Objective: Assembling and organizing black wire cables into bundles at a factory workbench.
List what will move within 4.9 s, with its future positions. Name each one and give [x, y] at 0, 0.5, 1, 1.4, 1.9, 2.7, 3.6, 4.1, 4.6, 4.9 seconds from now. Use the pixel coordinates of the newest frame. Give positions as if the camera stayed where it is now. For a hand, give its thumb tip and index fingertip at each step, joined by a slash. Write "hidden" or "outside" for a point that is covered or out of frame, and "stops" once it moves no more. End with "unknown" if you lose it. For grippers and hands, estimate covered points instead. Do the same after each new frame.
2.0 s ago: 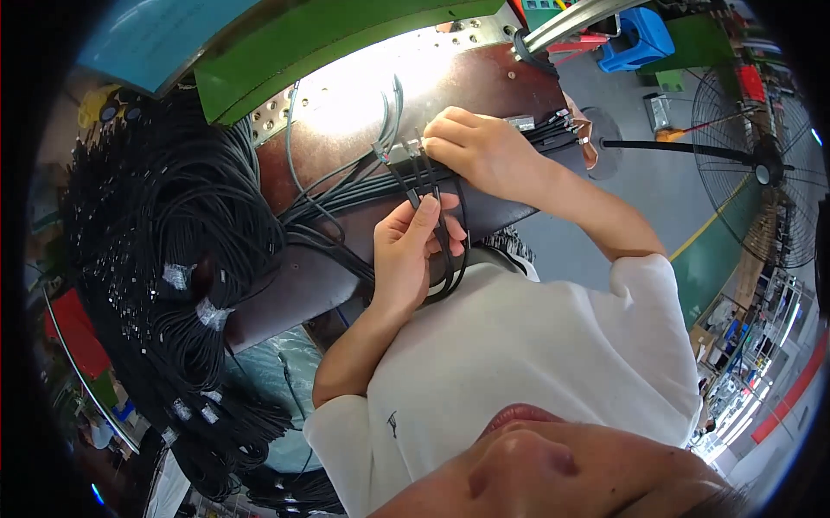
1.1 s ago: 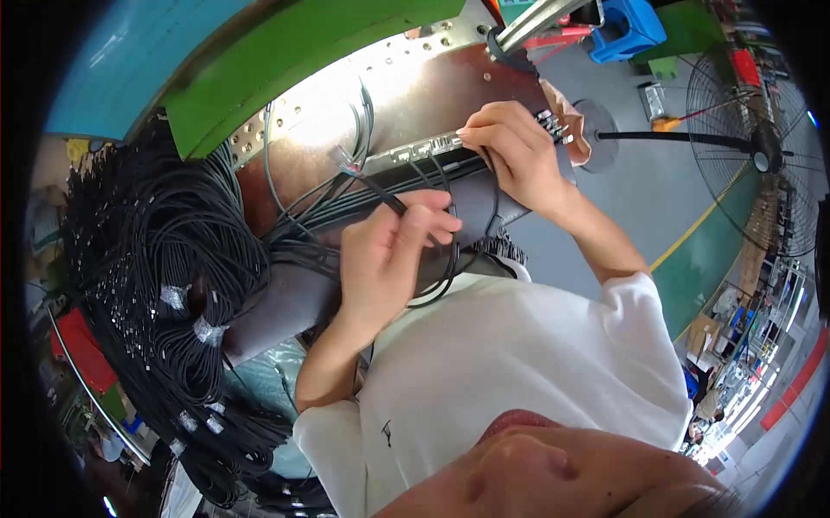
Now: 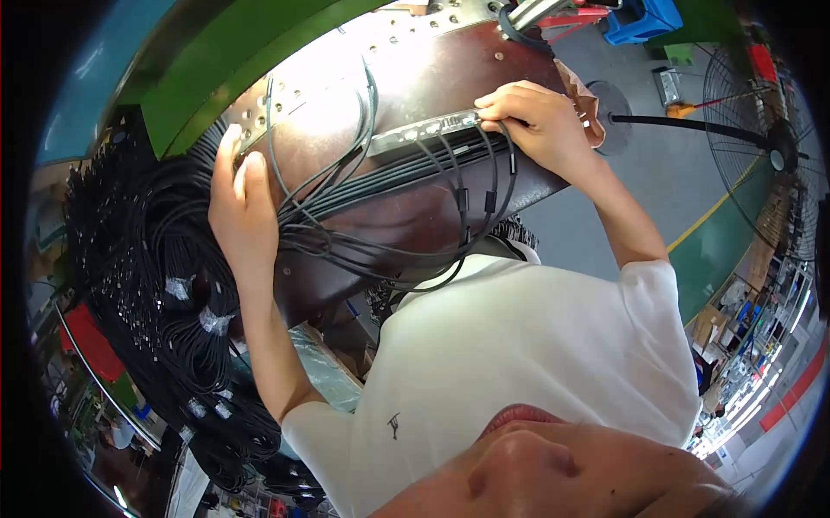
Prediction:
metal jig bar with pegs: hidden hidden hidden [337, 22] [384, 81] stops
small bunch of black cables: [467, 233] [470, 235] [466, 241] [466, 241] [457, 247] [342, 116] [370, 104] [348, 142] stops
small bunch of black cables: [357, 142] [360, 133] [361, 136] [345, 164] hidden hidden hidden hidden hidden hidden
left hand: [250, 155]/[237, 132] [353, 19]/[362, 14] [316, 39]/[361, 39] [323, 105]/[338, 141] [190, 248]/[233, 249] [289, 18]/[301, 27] [270, 46]/[251, 31] [347, 299]/[337, 287] [336, 287]/[326, 268] [335, 284]/[324, 270]
right hand: [494, 124]/[491, 115] [503, 116]/[498, 109] outside [333, 16]/[337, 12] [450, 130]/[438, 107] [293, 29]/[282, 35] outside [561, 178]/[564, 164] [536, 175]/[536, 162] [537, 181]/[541, 166]

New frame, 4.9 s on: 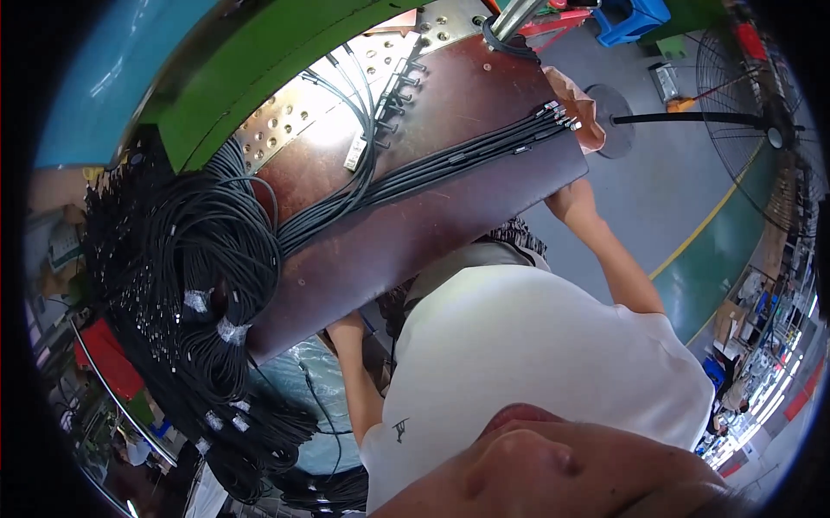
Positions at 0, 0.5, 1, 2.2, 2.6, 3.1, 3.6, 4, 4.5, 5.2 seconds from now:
metal jig bar with pegs: [384, 100] [378, 116] [437, 97] [423, 102] [426, 133] [416, 134] [427, 145] [413, 159] [418, 154] [423, 149]
small bunch of black cables: hidden hidden hidden [414, 233] [428, 236] [423, 246] [428, 245] [438, 248] [442, 242] [456, 242]
left hand: [352, 296]/[341, 283] [486, 200]/[469, 146] [331, 212]/[320, 196] [406, 206]/[431, 202] [415, 213]/[438, 207] [394, 211]/[419, 209] [396, 209]/[423, 212] [423, 218]/[450, 226] [411, 210]/[445, 221] [435, 200]/[457, 227]
right hand: [541, 187]/[545, 173] [408, 115]/[391, 72] [502, 93]/[512, 73] [443, 116]/[437, 89] [436, 129]/[423, 110] [413, 137]/[402, 136] [419, 158]/[418, 153] [422, 156]/[413, 150] [439, 158]/[425, 151] [461, 132]/[447, 124]

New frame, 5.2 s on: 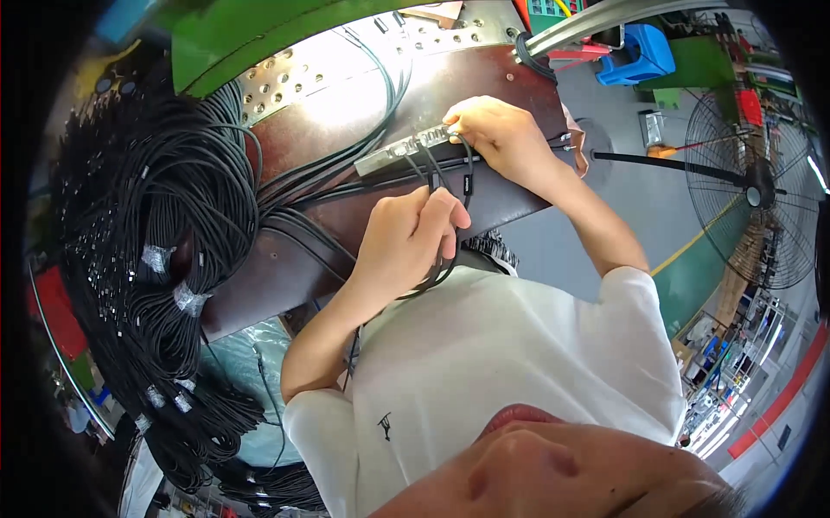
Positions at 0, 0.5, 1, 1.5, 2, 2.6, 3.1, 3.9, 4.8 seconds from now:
metal jig bar with pegs: hidden hidden hidden hidden [355, 10] [400, 84] stops
small bunch of black cables: [381, 127] [381, 127] [381, 127] [395, 96] [391, 132] hidden hidden hidden hidden
small bunch of black cables: [444, 240] [447, 238] [460, 230] [456, 242] [456, 242] [442, 246] [360, 116] [386, 123] [376, 140]
left hand: [441, 191]/[454, 223] [464, 198]/[455, 232] [385, 150]/[391, 169] [375, 11]/[404, 18] [381, 74]/[405, 84] [233, 181]/[273, 201] [364, 18]/[357, 27] [313, 16]/outside [337, 317]/[339, 284]
right hand: [470, 131]/[460, 120] [475, 140]/[471, 130] [482, 129]/[485, 120] [433, 5]/[421, 2] [388, 21]/[388, 10] [447, 156]/[436, 132] outside [374, 2]/outside [596, 129]/[599, 107]

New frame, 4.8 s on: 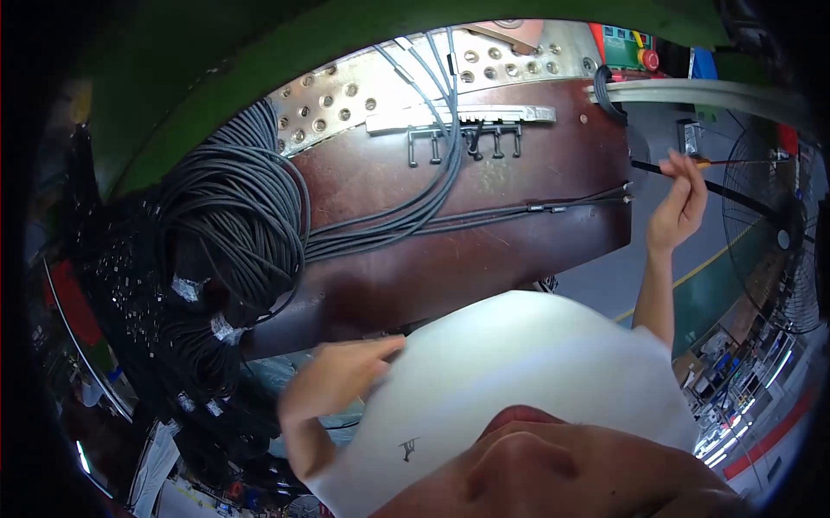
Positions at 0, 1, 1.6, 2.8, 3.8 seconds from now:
large taped bundle of black cables: [207, 201] [207, 201] [201, 184] hidden [118, 332]
large taped bundle of black cables: [275, 240] [275, 240] [275, 240] [275, 240] [213, 176]
long taped bundle of black cables: hidden [323, 496] [323, 496] [323, 496] [350, 462]
left hand: [384, 358]/[385, 322] [373, 285]/[365, 273] [221, 258]/[184, 239] unknown
right hand: [655, 175]/[661, 151] [576, 214]/[585, 203] [231, 273]/[227, 253] unknown

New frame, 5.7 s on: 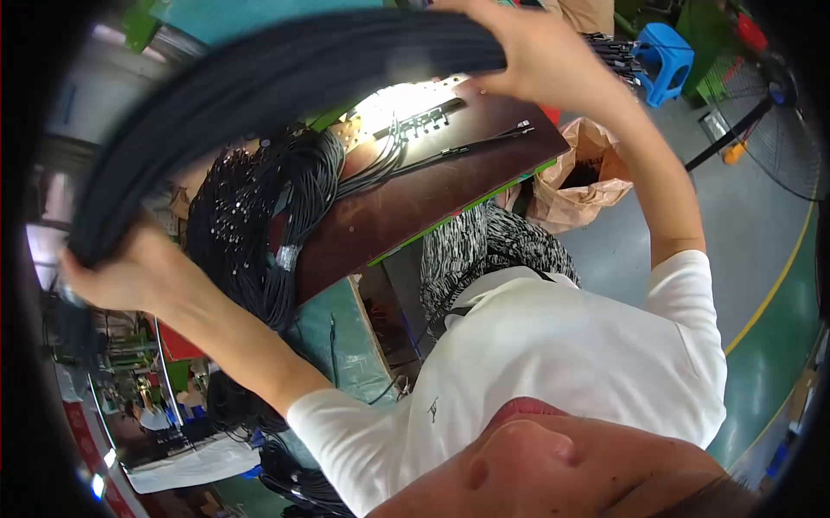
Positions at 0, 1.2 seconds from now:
long taped bundle of black cables: [266, 78] [409, 250]
left hand: [74, 289]/[76, 244] [480, 202]/[479, 179]
right hand: [460, 91]/[424, 25] [501, 226]/[497, 208]

